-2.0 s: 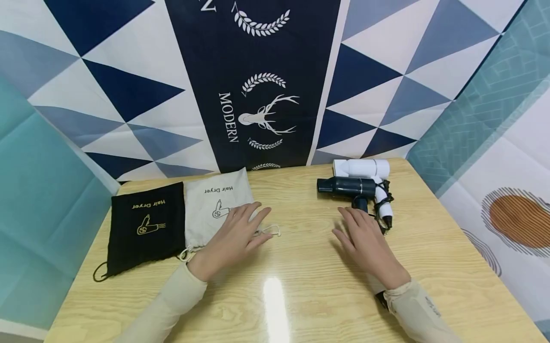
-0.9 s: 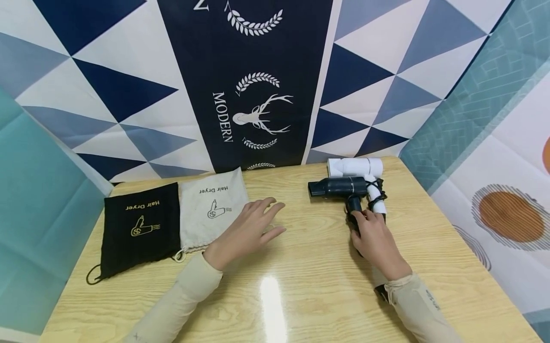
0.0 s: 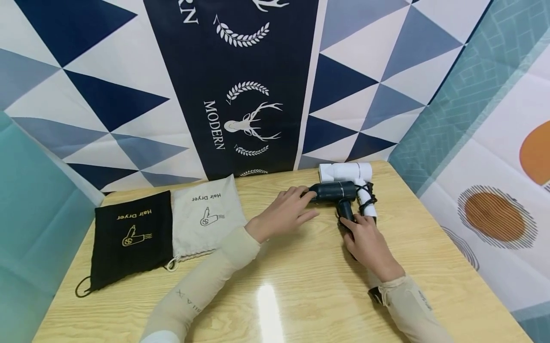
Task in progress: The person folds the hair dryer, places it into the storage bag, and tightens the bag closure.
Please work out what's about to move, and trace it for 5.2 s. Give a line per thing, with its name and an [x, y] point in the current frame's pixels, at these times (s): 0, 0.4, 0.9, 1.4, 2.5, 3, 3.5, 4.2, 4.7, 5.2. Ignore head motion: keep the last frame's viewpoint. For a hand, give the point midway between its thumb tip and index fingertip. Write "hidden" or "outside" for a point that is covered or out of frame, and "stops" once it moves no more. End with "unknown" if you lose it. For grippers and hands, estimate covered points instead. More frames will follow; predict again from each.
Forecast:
dark green hair dryer: [339, 195] [339, 195] [340, 195] [340, 194] [335, 199] [332, 203] [328, 201] [324, 197] [320, 194] [310, 201]
left hand: [325, 203] [327, 200] [334, 189] [337, 187] [331, 195] [329, 205] [327, 200] [323, 193] [317, 191] [306, 196]

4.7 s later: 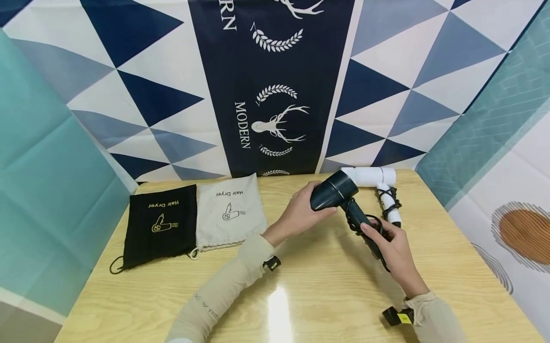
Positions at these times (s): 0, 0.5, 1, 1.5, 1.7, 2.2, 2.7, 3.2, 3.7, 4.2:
dark green hair dryer: [342, 198] [332, 204] [307, 219] [289, 225] [282, 226] [265, 225] [261, 225] stops
left hand: [339, 195] [328, 198] [309, 211] [291, 218] [283, 219] [267, 212] [262, 209] stops
right hand: [373, 224] [368, 227] [348, 234] [333, 239] [328, 239] [316, 235] [311, 231] [309, 230] [306, 236] [305, 234]

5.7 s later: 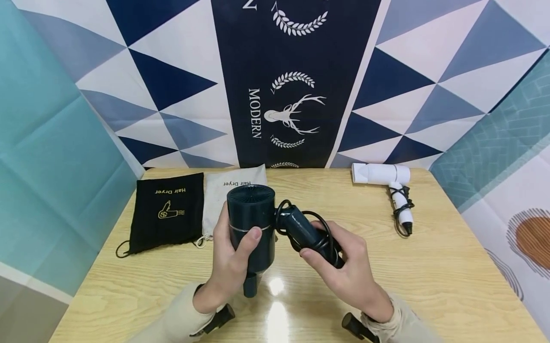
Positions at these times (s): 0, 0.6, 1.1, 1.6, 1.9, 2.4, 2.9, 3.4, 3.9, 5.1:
dark green hair dryer: [270, 233] [271, 230] [268, 235] [268, 237] [269, 237] [270, 238] [271, 237] [271, 239] [273, 241] [278, 247]
right hand: [314, 239] [313, 237] [312, 240] [309, 242] [309, 242] [309, 241] [308, 241] [308, 242] [308, 242] [309, 249]

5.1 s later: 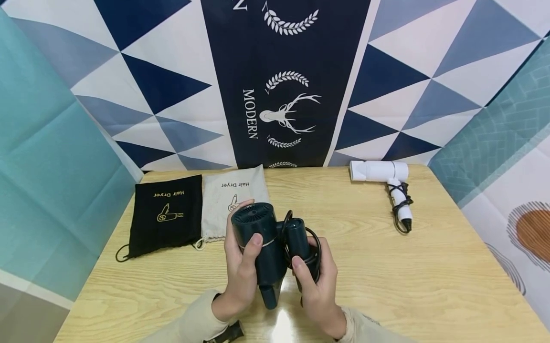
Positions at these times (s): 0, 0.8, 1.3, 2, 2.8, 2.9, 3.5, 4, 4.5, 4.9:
dark green hair dryer: [275, 248] [267, 236] [267, 236] [269, 240] [253, 240] [253, 241] [257, 248] [259, 242] [265, 241] [271, 241]
left hand: [264, 217] [256, 201] [260, 200] [261, 204] [241, 204] [242, 205] [246, 212] [251, 206] stops
right hand: [306, 248] [293, 236] [293, 242] [297, 244] [295, 260] [291, 266] [290, 272] [289, 281] [300, 277] [307, 275]

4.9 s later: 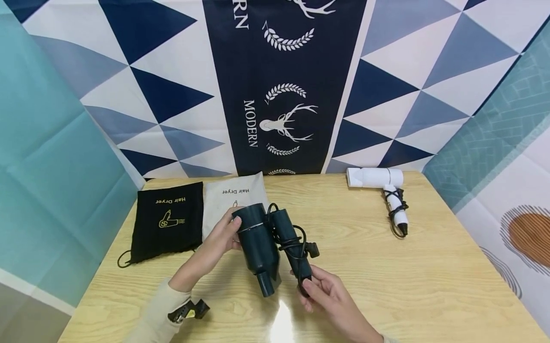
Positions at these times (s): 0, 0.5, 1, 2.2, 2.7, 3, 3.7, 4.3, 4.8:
dark green hair dryer: [271, 244] [278, 245] [284, 240] [283, 242] [281, 245] stops
white drawstring storage bag: [235, 209] [235, 209] [235, 209] [234, 210] [237, 212] [238, 211] [240, 209] [244, 203] [246, 212]
left hand: [254, 213] [252, 214] [246, 228] [234, 241] [238, 229] [237, 229] [242, 213] [249, 198] [254, 200]
right hand: [306, 277] [315, 277] [319, 273] [320, 272] [319, 275] stops

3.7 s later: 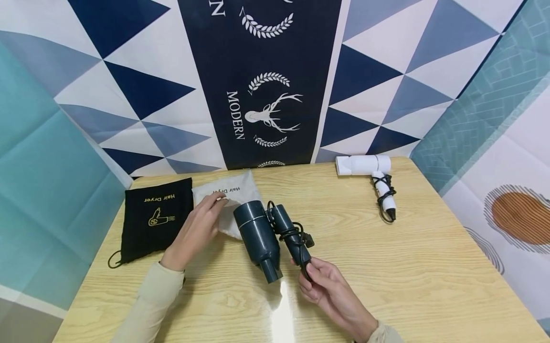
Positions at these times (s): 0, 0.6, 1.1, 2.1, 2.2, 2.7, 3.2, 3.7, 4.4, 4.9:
dark green hair dryer: [269, 238] [268, 239] [269, 239] [273, 240] [273, 240] [285, 240] [282, 241] [278, 236] [270, 232] [270, 227]
white drawstring storage bag: [229, 203] [231, 197] [233, 205] [242, 205] [242, 206] [251, 211] [255, 216] [248, 220] [247, 219] [244, 217]
left hand: [231, 207] [237, 192] [242, 193] [254, 189] [255, 190] [263, 193] [269, 203] [270, 207] [271, 214] [273, 214]
right hand: [309, 263] [308, 265] [308, 265] [315, 254] [317, 253] [326, 254] [317, 259] [299, 256] [286, 246] [283, 238]

